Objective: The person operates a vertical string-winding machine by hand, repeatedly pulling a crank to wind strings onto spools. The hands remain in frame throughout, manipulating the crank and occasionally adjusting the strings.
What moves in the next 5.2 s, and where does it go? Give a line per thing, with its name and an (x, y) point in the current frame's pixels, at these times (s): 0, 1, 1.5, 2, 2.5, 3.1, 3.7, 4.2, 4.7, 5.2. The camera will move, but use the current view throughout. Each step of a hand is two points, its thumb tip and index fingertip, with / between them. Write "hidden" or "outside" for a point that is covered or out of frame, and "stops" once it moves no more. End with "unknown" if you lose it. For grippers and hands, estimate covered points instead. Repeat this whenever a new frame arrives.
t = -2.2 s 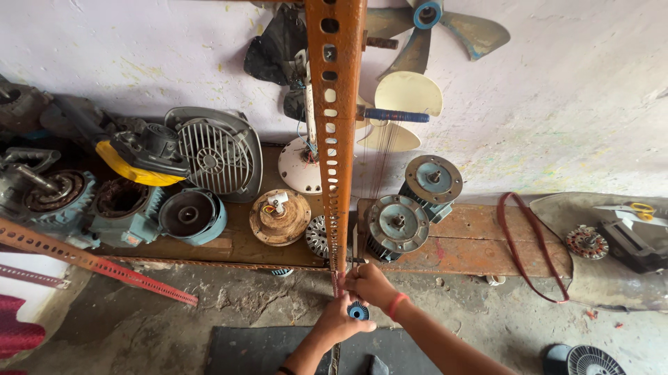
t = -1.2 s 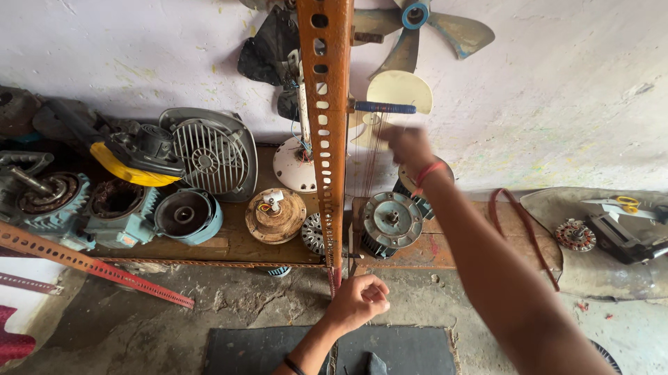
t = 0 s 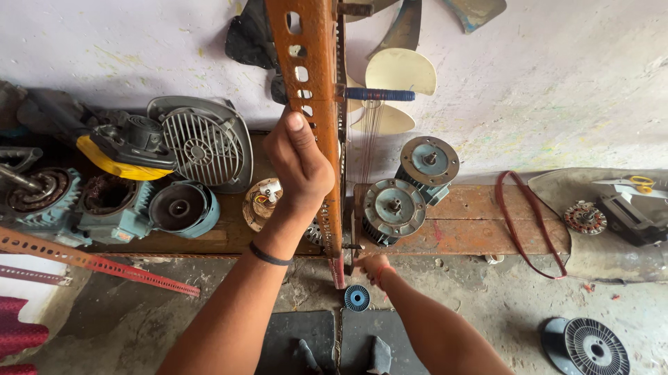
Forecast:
thin copper winding wire: (368, 156) (372, 156) (369, 156) (370, 162) (367, 157) (379, 168) (367, 157) stops
left hand: (293, 117)/(315, 131) (297, 118)/(312, 142) (296, 119)/(308, 141) (298, 124)/(310, 146) (295, 118)/(311, 136) (339, 131)/(333, 114) (329, 132)/(326, 123) (322, 133)/(319, 121) (325, 131)/(323, 119) (329, 135)/(328, 123)
right hand: (352, 261)/(358, 267) (396, 76)/(414, 94) (370, 168)/(367, 170) (357, 258)/(359, 262) (357, 248)/(352, 257) (389, 116)/(387, 119) (376, 113)/(377, 115) (359, 227)/(365, 229) (350, 266)/(352, 271) (373, 187)/(370, 188)

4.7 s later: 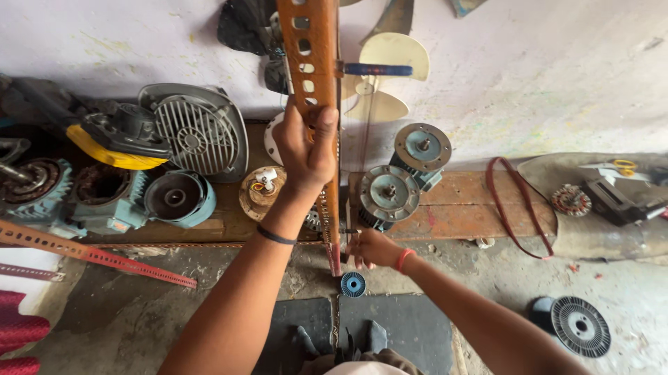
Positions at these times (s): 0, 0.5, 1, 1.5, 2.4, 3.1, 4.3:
right hand: (349, 249)/(351, 255) (376, 164)/(374, 166) (376, 66)/(372, 65) (358, 175)/(360, 177) (356, 228)/(351, 238) (376, 67)/(374, 64) (353, 248)/(356, 253)

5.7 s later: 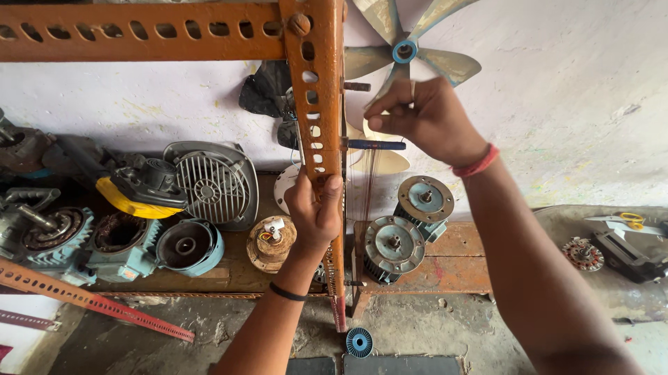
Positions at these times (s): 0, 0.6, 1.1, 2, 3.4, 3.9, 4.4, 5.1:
right hand: (376, 127)/(374, 121) (365, 245)/(366, 244) (352, 316)/(354, 320) (378, 150)/(385, 153) (349, 305)/(348, 310) (371, 245)/(363, 250) (375, 150)/(371, 147) (358, 287)/(359, 291)

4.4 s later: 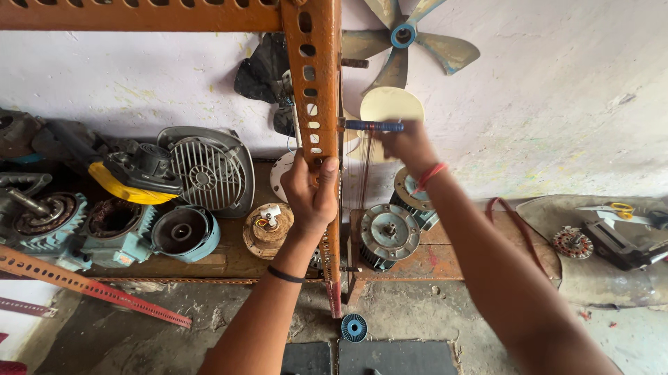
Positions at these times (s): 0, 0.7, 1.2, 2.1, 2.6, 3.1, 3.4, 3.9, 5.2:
right hand: (373, 133)/(369, 130) (355, 272)/(355, 276) (357, 263)/(355, 272) (379, 115)/(371, 111) (353, 223)/(360, 231) (353, 287)/(354, 292) (341, 277)/(339, 286) (368, 165)/(382, 179) (348, 288)/(348, 293)

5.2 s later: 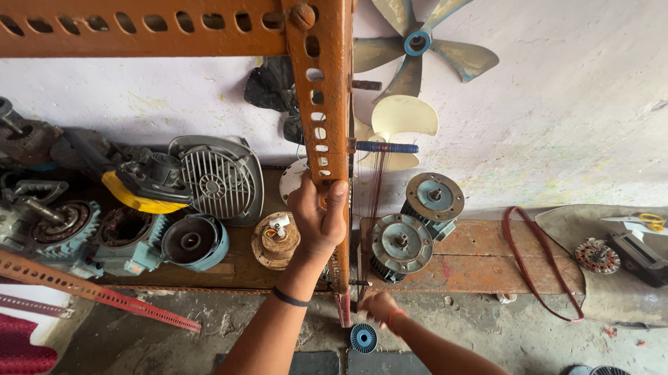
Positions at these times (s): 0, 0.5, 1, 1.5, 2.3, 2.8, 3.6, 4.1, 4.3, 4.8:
right hand: (359, 303)/(358, 307) (371, 268)/(363, 271) (386, 129)/(390, 132) (371, 209)/(370, 214) (356, 303)/(355, 312) (387, 145)/(395, 149) (369, 285)/(371, 291) (353, 290)/(349, 295) (375, 258)/(363, 258) (387, 120)/(385, 118)

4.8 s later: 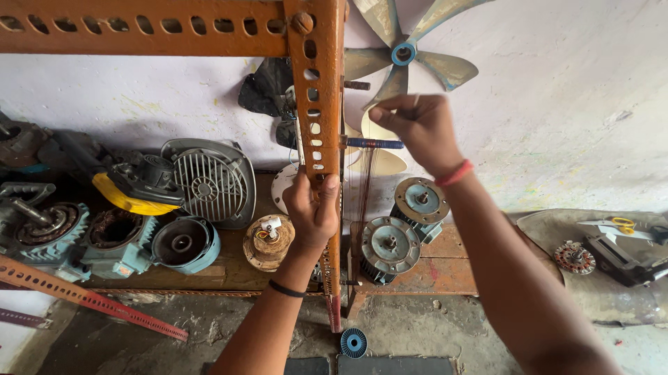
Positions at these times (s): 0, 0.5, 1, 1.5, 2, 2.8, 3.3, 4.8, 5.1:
thin copper winding wire: (365, 194) (362, 200) (364, 205) (364, 200) (368, 198) (369, 204) (364, 206) (361, 218) (364, 215)
right hand: (377, 121)/(375, 119) (362, 230)/(361, 236) (359, 284)/(365, 292) (353, 284)/(349, 292) (392, 147)/(387, 141) (358, 257)/(363, 265) (361, 291)/(363, 297) (359, 290)/(364, 298) (348, 315)/(349, 325)

